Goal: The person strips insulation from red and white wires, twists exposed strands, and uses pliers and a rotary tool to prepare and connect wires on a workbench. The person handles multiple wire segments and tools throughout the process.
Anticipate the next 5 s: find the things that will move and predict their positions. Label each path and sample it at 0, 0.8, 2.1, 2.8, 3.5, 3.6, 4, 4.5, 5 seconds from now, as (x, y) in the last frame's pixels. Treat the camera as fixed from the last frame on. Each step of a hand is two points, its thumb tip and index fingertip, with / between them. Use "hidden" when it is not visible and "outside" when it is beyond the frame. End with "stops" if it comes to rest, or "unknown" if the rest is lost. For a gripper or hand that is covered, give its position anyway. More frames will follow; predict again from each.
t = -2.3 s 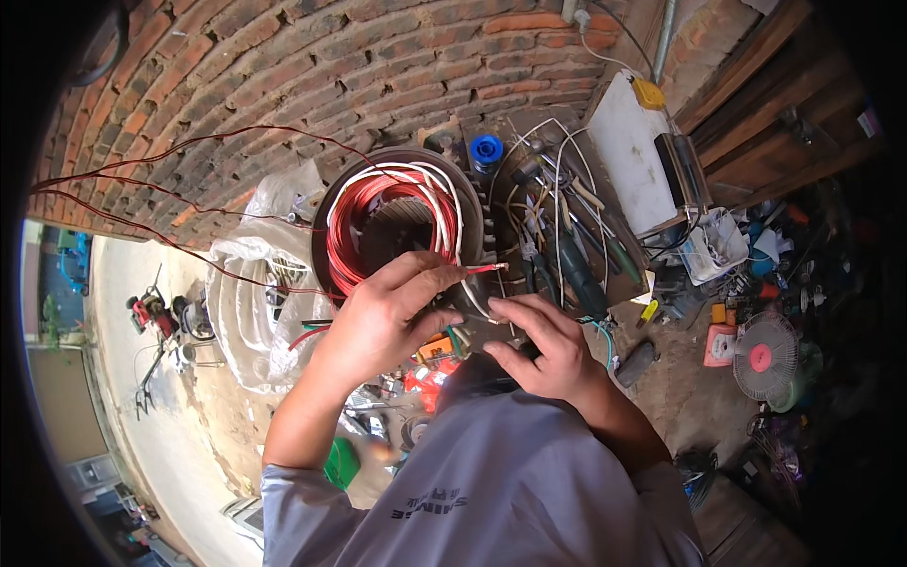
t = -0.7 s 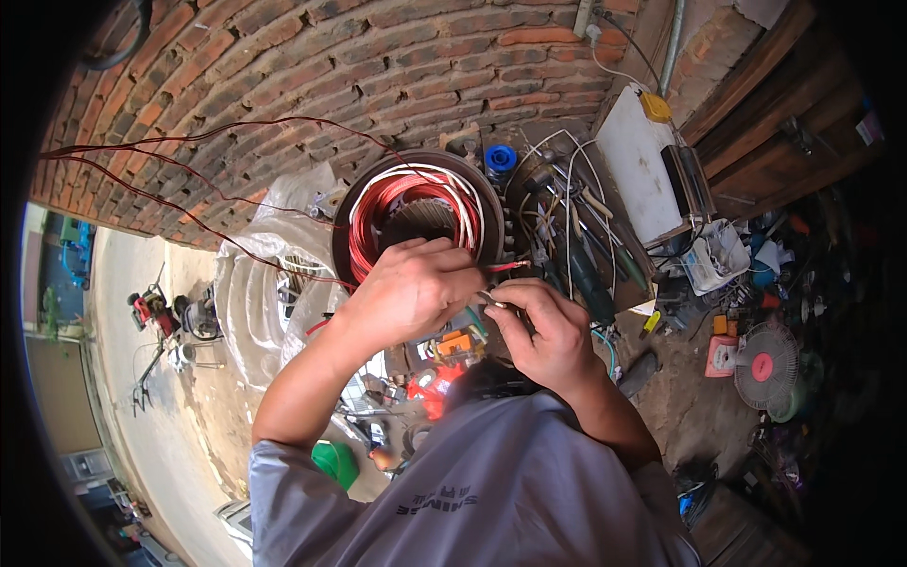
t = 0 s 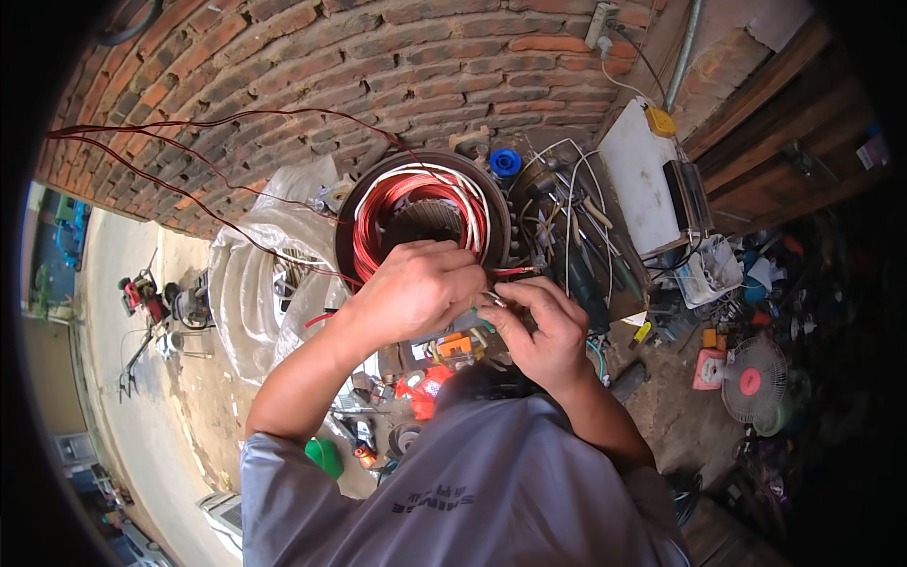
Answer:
left hand: (471, 300)/(465, 288) (467, 305)/(481, 290) (499, 286)/(496, 261) (440, 289)/(436, 265) (420, 431)/(418, 424) (425, 429)/(423, 422) (380, 379)/(355, 369) (403, 383)/(389, 364) (381, 379)/(366, 361)
right hand: (487, 307)/(501, 293) (487, 310)/(500, 310) (521, 279)/(527, 260) (519, 279)/(519, 264) (508, 330)/(501, 316) (511, 330)/(504, 320) (527, 330)/(524, 322) (431, 417)/(426, 406) (567, 317)/(574, 326)

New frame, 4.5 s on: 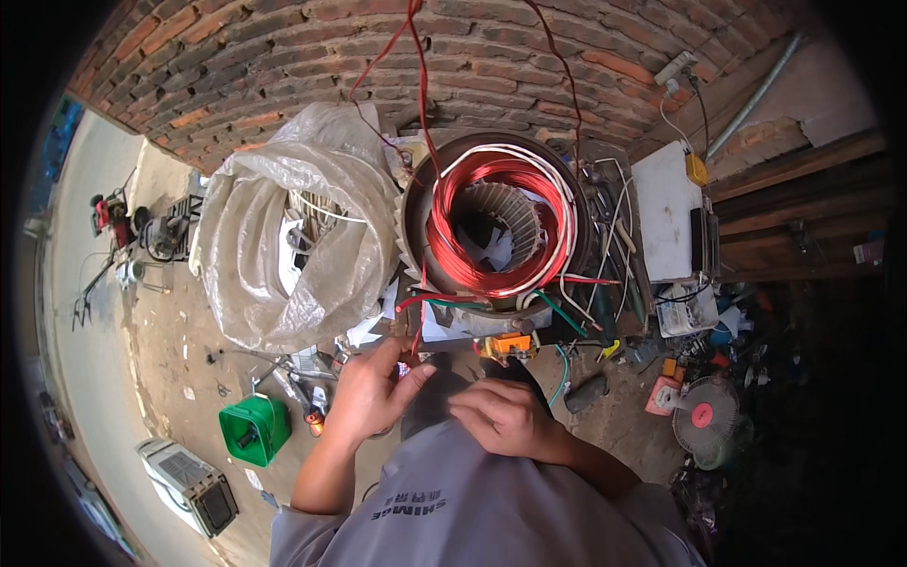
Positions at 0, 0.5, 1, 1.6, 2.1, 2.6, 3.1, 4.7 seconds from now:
long white insulating sleeve: (619, 206) (619, 206) (619, 206) (627, 244) (675, 349) (544, 419) (459, 308) (455, 291)
thin red enamelled wire lead: (418, 337) hidden hidden hidden hidden (417, 309) (410, 271) (421, 301)
left hand: (427, 372)/(411, 349) (399, 364)/(382, 341) (407, 399)/(383, 376) (573, 404)/(552, 363) (568, 423)/(568, 412) (476, 431)/(473, 392) (374, 236)/(382, 213) (403, 205)/(418, 195)
right hand: (456, 411)/(456, 400) (574, 324)/(576, 334) (573, 292)/(584, 301) (602, 284)/(608, 294) (672, 372)/(694, 363) (585, 428)/(592, 414) (497, 343)/(479, 326) (474, 316)/(464, 301)

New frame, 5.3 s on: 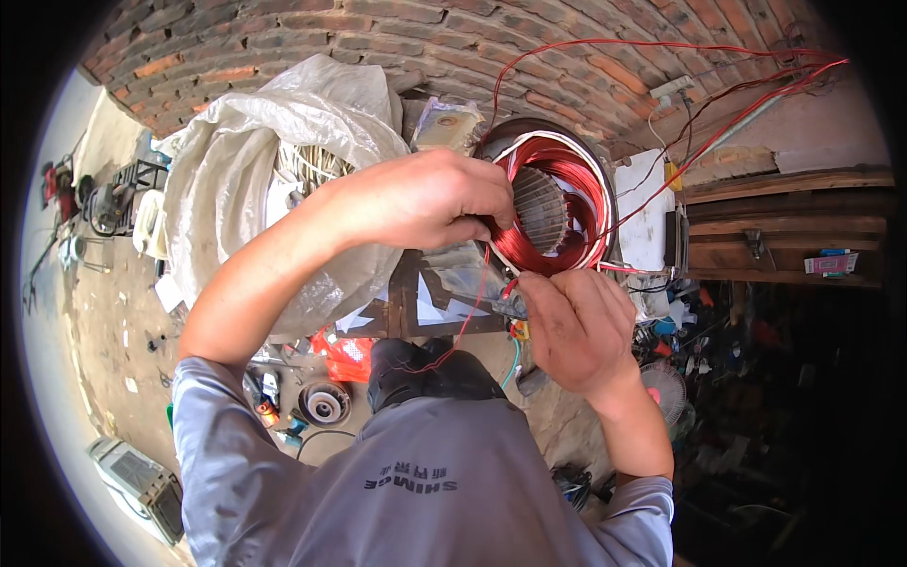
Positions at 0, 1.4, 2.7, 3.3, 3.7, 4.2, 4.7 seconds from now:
long white insulating sleeve: (510, 266) (564, 279) (607, 278) (589, 268) (584, 266) (587, 270) (665, 337)
left hand: (478, 236)/(501, 224) (498, 248)/(544, 268) (499, 242)/(553, 260) (495, 242)/(554, 256) (493, 238)/(554, 257) (489, 235)/(551, 259) (640, 367)/(653, 325)
right hand: (539, 297)/(529, 274) (582, 283)/(582, 279) (618, 289)/(615, 271) (613, 275)/(607, 269) (605, 272)/(607, 269) (611, 279)/(608, 274) (669, 341)/(667, 334)

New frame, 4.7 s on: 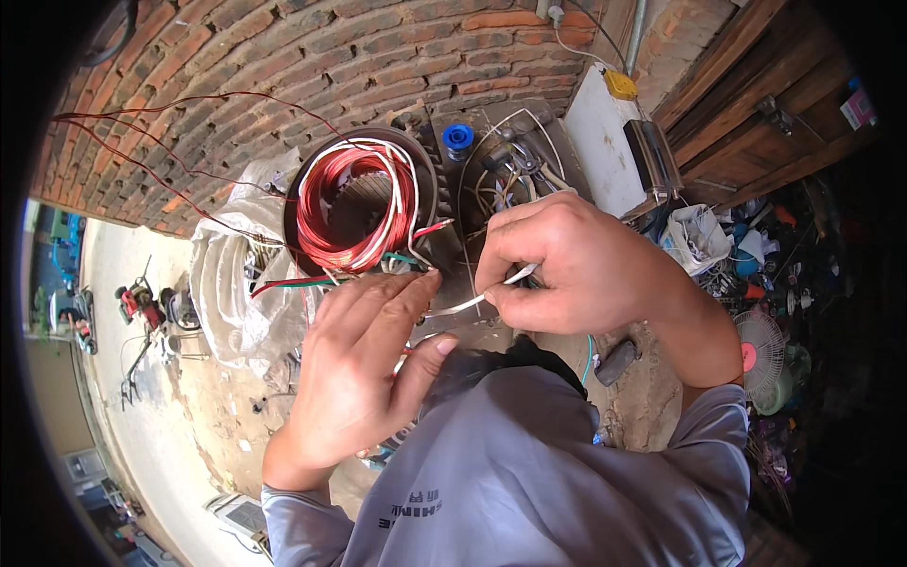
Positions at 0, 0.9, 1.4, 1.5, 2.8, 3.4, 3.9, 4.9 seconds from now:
long white insulating sleeve: (489, 293) (510, 182) (506, 184) (519, 181) (543, 200) (539, 201) (536, 199) (530, 172)
metal snips with tan handles: (539, 177) (531, 181) (579, 219) (582, 264) (532, 309) (529, 311) (529, 311) (506, 294)
left hand: (440, 342)/(425, 285) (481, 279)/(495, 283) (484, 286)/(495, 292) (492, 289)/(500, 298) (514, 305)/(516, 315) (511, 306)/(517, 321) (514, 310)/(520, 322) (486, 332)/(486, 338)
right hand: (500, 298)/(496, 288) (525, 199)/(533, 198) (590, 225)/(583, 223) (594, 280)/(575, 281) (548, 339)/(516, 315) (546, 335)/(525, 326) (540, 341)/(519, 326) (506, 314)/(508, 316)

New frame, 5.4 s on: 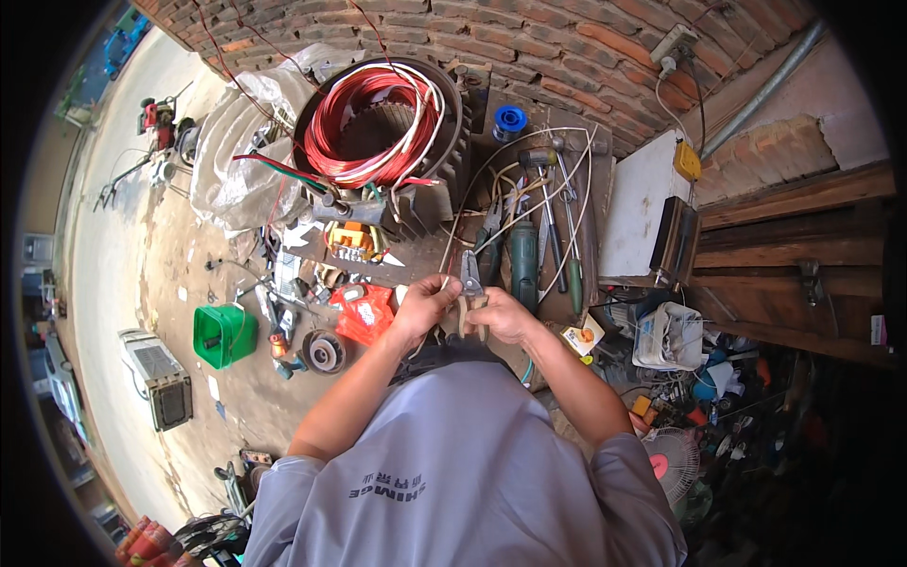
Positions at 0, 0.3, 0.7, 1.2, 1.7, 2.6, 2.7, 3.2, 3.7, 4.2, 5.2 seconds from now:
cut piece of white sleeve: (445, 283) (444, 282) (414, 291) (420, 362) (376, 293) (529, 269) (632, 261) (778, 378) (755, 473) (738, 470) (721, 428)
metal snips with tan handles: (472, 291) (474, 289) (530, 259) (554, 203) (554, 203) (554, 203) hidden hidden hidden hidden hidden
thin red enamelled wire lead: hidden hidden hidden hidden (283, 251) (138, 206) (213, 130) (560, 192) (545, 258) (597, 292) (608, 313)
left hand: (459, 281)/(462, 286) (459, 285)/(459, 290) (425, 293)/(428, 299) (408, 338)/(412, 319) (311, 269)/(292, 227) (166, 154)/(182, 130) (217, 97)/(231, 59) (525, 195)/(574, 167) (508, 273)/(529, 257) (554, 295)/(577, 280) (527, 296)/(579, 290)
right hand: (461, 315)/(454, 312) (453, 311)/(455, 309) (517, 273)/(513, 264) (508, 265)/(513, 227) (462, 346)/(453, 348) (468, 289)/(456, 269) (484, 270)/(474, 246) (580, 258)/(640, 220) (555, 343)/(606, 309) (595, 315)/(628, 294) (665, 386)/(671, 347)

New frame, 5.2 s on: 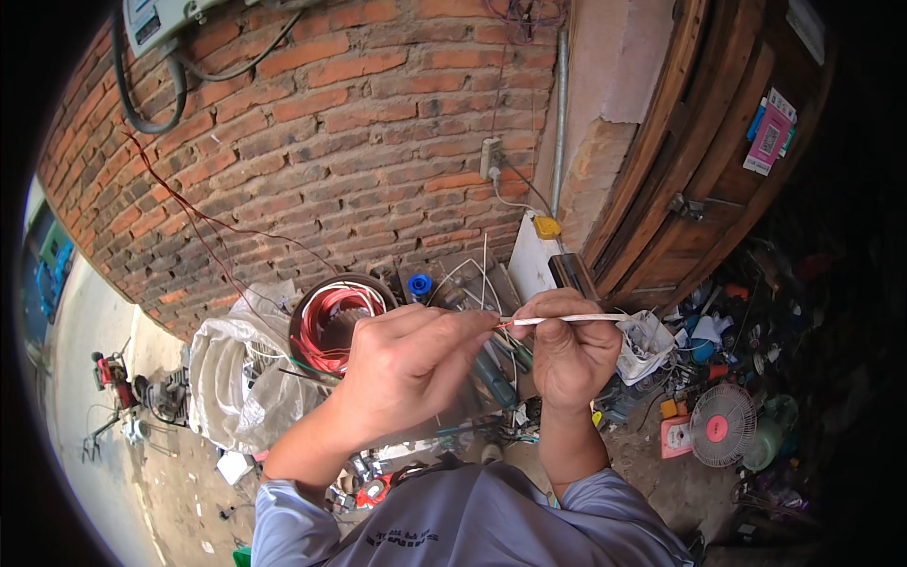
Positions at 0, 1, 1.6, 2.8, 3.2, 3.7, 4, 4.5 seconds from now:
cut piece of white sleeve: (581, 318) (523, 340) (525, 355) (550, 327) (530, 335) (495, 352) (479, 353) (420, 383)
thin red enamelled wire lead: (503, 322) (410, 334) (403, 346) (425, 350) (394, 354) (370, 367) (348, 364) (330, 363)
left hand: (473, 339)/(486, 321) (412, 345)/(411, 329) (399, 356)/(395, 340) (417, 362)/(415, 329) (401, 364)/(392, 341) (371, 372)/(358, 349) (337, 370)/(335, 346) (318, 369)/(322, 354)
right hand: (538, 323)/(530, 312) (424, 347)/(428, 332) (415, 349)/(416, 335) (451, 349)/(453, 339) (424, 359)/(421, 348) (395, 371)/(387, 363) (382, 372)/(373, 361) (339, 372)/(328, 361)

